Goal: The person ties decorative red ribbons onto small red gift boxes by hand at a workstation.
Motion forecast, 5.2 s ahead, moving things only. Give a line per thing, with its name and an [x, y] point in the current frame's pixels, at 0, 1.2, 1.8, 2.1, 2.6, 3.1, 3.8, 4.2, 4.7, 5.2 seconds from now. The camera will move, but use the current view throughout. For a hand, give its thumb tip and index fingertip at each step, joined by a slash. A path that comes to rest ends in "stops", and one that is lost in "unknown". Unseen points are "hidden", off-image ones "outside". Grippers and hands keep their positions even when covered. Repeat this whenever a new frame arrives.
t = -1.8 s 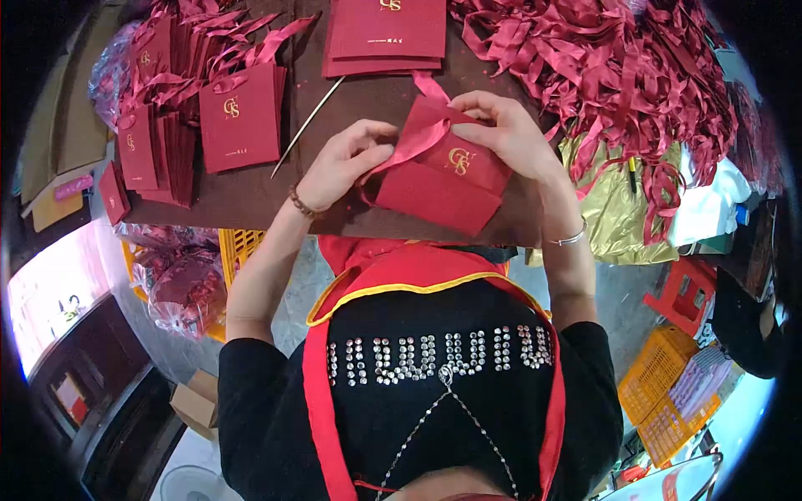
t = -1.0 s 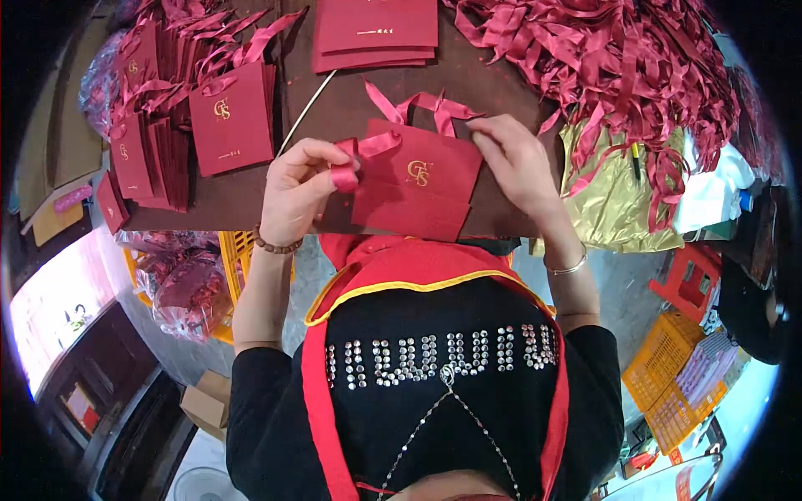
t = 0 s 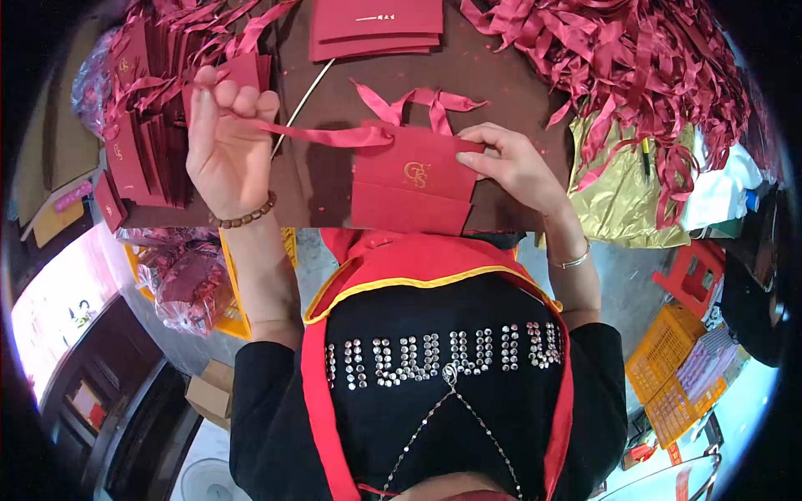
red paper gift bag with gold logo: [415, 179] [437, 174] [446, 178] [451, 181] [459, 184] [442, 198] [418, 195] [415, 195] [411, 195] [406, 194]
red satin ribbon: [307, 134] [372, 151] [374, 148] [377, 148] [372, 153] [380, 176] [390, 208] [388, 214] [387, 213] [403, 204]
left hand: [196, 107]/[203, 74] [438, 177]/[437, 164] [449, 152]/[442, 152] [452, 152]/[445, 152] [449, 162]/[448, 159] [444, 162]/[445, 155] [438, 154]/[432, 154] [438, 155]/[422, 160] [435, 150]/[425, 150] [432, 141]/[423, 145]
right hand: [462, 159]/[458, 142] [469, 153]/[458, 148] [465, 161]/[458, 149] [465, 165]/[460, 153] [465, 168]/[463, 159] [468, 178]/[467, 159] [458, 180]/[459, 167] [452, 175]/[458, 165] [447, 169]/[450, 154] [449, 169]/[447, 153]

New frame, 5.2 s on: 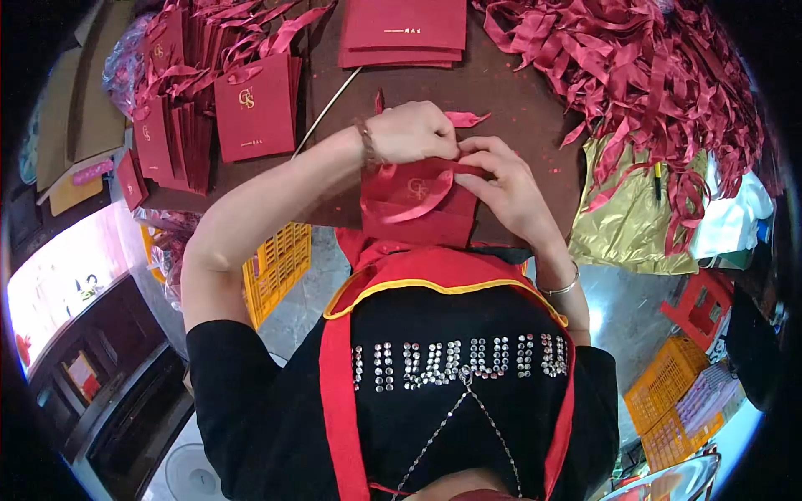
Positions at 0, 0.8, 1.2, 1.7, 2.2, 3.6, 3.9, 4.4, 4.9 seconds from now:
red paper gift bag with gold logo: [420, 200] [409, 202] [423, 160] [437, 155] [245, 111] [245, 117] stops
red satin ribbon: [416, 209] [461, 135] [470, 142] [473, 119] [232, 80] stops
red paper gift bag with gold logo: [403, 20] [403, 20] [403, 20] [403, 20] [403, 20] [480, 152] [491, 162] [482, 151] [482, 151]
red satin ribbon: hidden hidden hidden hidden hidden hidden hidden [581, 83] [484, 124]
left hand: [448, 152]/[440, 156] [493, 26]/[493, 37] [409, 47]/[415, 35] [395, 161]/[395, 121] [244, 129]/[240, 97] [437, 181]/[437, 167] [559, 90]/[568, 80] [530, 71]/[561, 57] [419, 90]/[424, 57]
right hand: [462, 180]/[462, 165] [451, 187]/[450, 178] [476, 175]/[474, 171] [493, 141]/[500, 114] [483, 142]/[481, 125] [536, 184]/[545, 161] [543, 185]/[553, 163] [543, 169]/[542, 147] [501, 152]/[506, 121]

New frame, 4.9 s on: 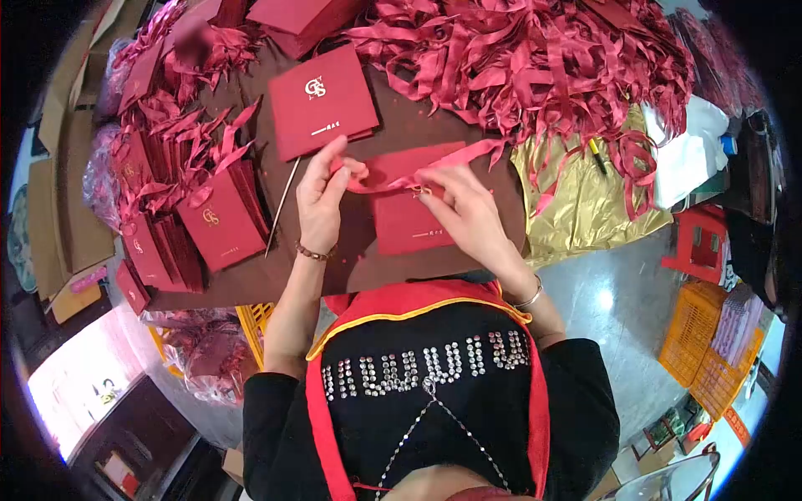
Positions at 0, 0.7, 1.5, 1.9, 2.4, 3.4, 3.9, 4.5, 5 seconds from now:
red paper gift bag with gold logo: [420, 200] [420, 200] [420, 200] [420, 200] [421, 213] [415, 233] [416, 235] [420, 238] [424, 242]
red satin ribbon: [407, 179] [361, 193] [340, 194] [313, 234] [349, 203] [326, 236] [309, 252] [312, 251] [321, 244]
left hand: [346, 169]/[342, 138] [299, 177]/[291, 146] [268, 173]/[270, 149] [242, 193]/[251, 170] [339, 216]/[350, 204] [368, 243]/[369, 231] [380, 211]/[378, 209] [386, 210]/[378, 212] [389, 225]/[388, 220]
right hand: [429, 197]/[425, 169] [431, 203]/[432, 187] [422, 213]/[418, 197] [435, 153]/[432, 138] [419, 185]/[418, 162] [409, 201]/[404, 201] [407, 205]/[396, 201] [410, 208]/[393, 199] [409, 215]/[393, 203]

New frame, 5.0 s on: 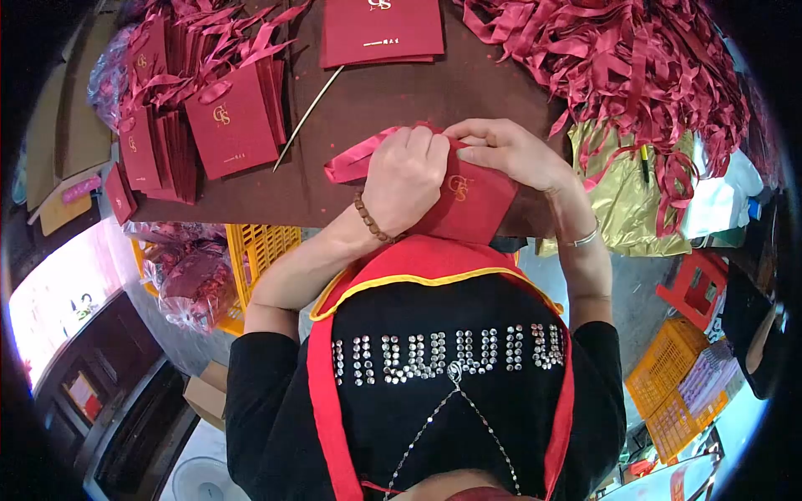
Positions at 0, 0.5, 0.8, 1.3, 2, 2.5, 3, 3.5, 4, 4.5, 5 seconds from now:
red paper gift bag with gold logo: [461, 190] [453, 192] [448, 196] [442, 194] [439, 187] [449, 180] [449, 179] [448, 187] [452, 188] [451, 186] [458, 184]
red satin ribbon: [348, 163] [336, 168] [372, 168] [364, 164] [405, 173] [392, 166] [359, 146] [444, 117] [443, 119] [452, 108] [400, 154]
left hand: [433, 160]/[434, 153] [433, 144]/[425, 138] [427, 132]/[429, 137] [423, 158]/[439, 165] [432, 75]/[434, 86] [359, 202]/[367, 170] [298, 186]/[315, 168] [443, 130]/[442, 126] [438, 140]/[437, 133] [445, 135]/[450, 127] [457, 179]/[463, 168]
right hand: [459, 154]/[441, 139] [460, 156]/[446, 138] [450, 167]/[450, 149] [450, 171]/[443, 154] [451, 168]/[431, 144] [462, 152]/[448, 126] [463, 153]/[453, 124] [466, 149]/[463, 113] [511, 172]/[501, 149] [505, 168]/[507, 165] [502, 167]/[503, 162]

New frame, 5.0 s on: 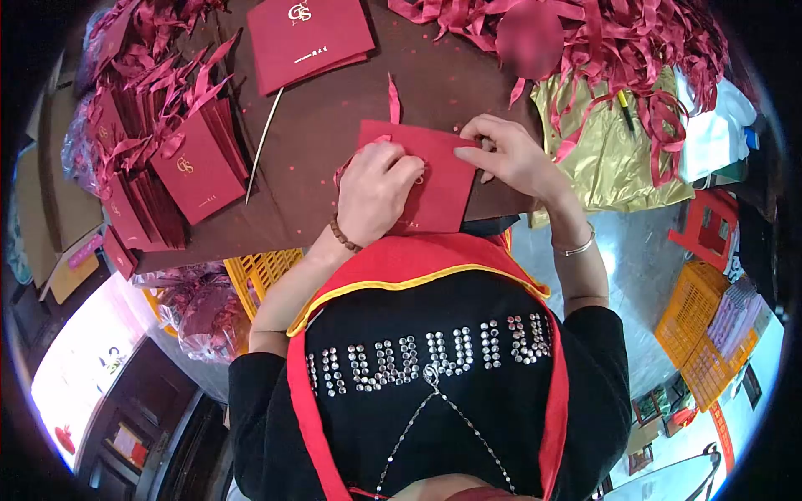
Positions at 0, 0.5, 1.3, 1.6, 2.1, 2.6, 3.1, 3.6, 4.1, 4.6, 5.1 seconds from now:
red paper gift bag with gold logo: [420, 178] [428, 179] [439, 185] [414, 195] [404, 192] [402, 194] [398, 194] [401, 193] [399, 195] stops
red satin ribbon: [351, 163] [340, 169] [350, 169] [413, 185] [383, 209] [376, 196] [377, 205] [379, 212] [381, 211] [384, 208] [388, 205]
left hand: [416, 174]/[418, 162] [434, 152]/[428, 148] [440, 166]/[437, 156] [414, 137]/[417, 120] [435, 151]/[419, 151] [435, 148]/[425, 146] [432, 149]/[428, 145] [432, 150]/[421, 150] [429, 150]/[419, 149] [430, 148]/[421, 147] [422, 147]/[417, 144]
right hand: [461, 151]/[463, 144] [457, 149]/[454, 145] [459, 152]/[455, 153] [449, 167]/[453, 153] [440, 186]/[451, 156] [436, 181]/[448, 151] [432, 184]/[447, 151] [436, 178]/[448, 152] [442, 174]/[444, 158] stops

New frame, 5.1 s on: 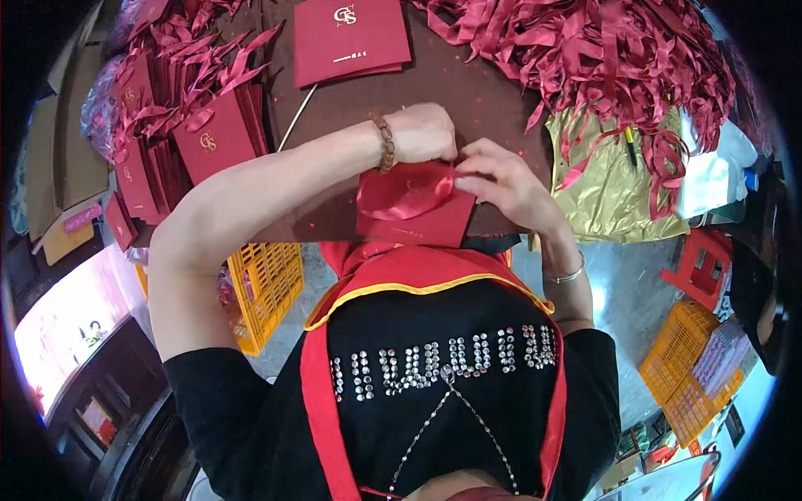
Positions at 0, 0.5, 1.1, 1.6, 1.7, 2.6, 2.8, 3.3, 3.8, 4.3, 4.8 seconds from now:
red paper gift bag with gold logo: [415, 203] [412, 197] [414, 190] [409, 187] [407, 178] [410, 170] [416, 171] [417, 176] [423, 179] [434, 194] [434, 176]
red satin ribbon: [403, 209] [444, 174] [430, 164] [427, 165] [429, 148] [432, 136] [437, 137] [434, 140] [434, 145] [438, 159] [449, 142]
left hand: [443, 159]/[438, 156] [528, 66]/[526, 68] [385, 126]/[407, 131] [382, 120]/[389, 119] [381, 103]/[387, 100] [371, 84]/[374, 75] [393, 97]/[401, 79] [411, 158]/[427, 138] [395, 140]/[399, 134] [400, 129]/[413, 129] [384, 125]/[398, 109]
right hand: [464, 184]/[458, 173] [458, 186]/[453, 179] [456, 171]/[450, 162] [454, 174]/[449, 170] [455, 173]/[451, 170] [458, 171]/[455, 167] [462, 170]/[459, 166] [457, 168]/[455, 161] [470, 177]/[470, 159] [463, 168]/[473, 117] [467, 158]/[486, 99]

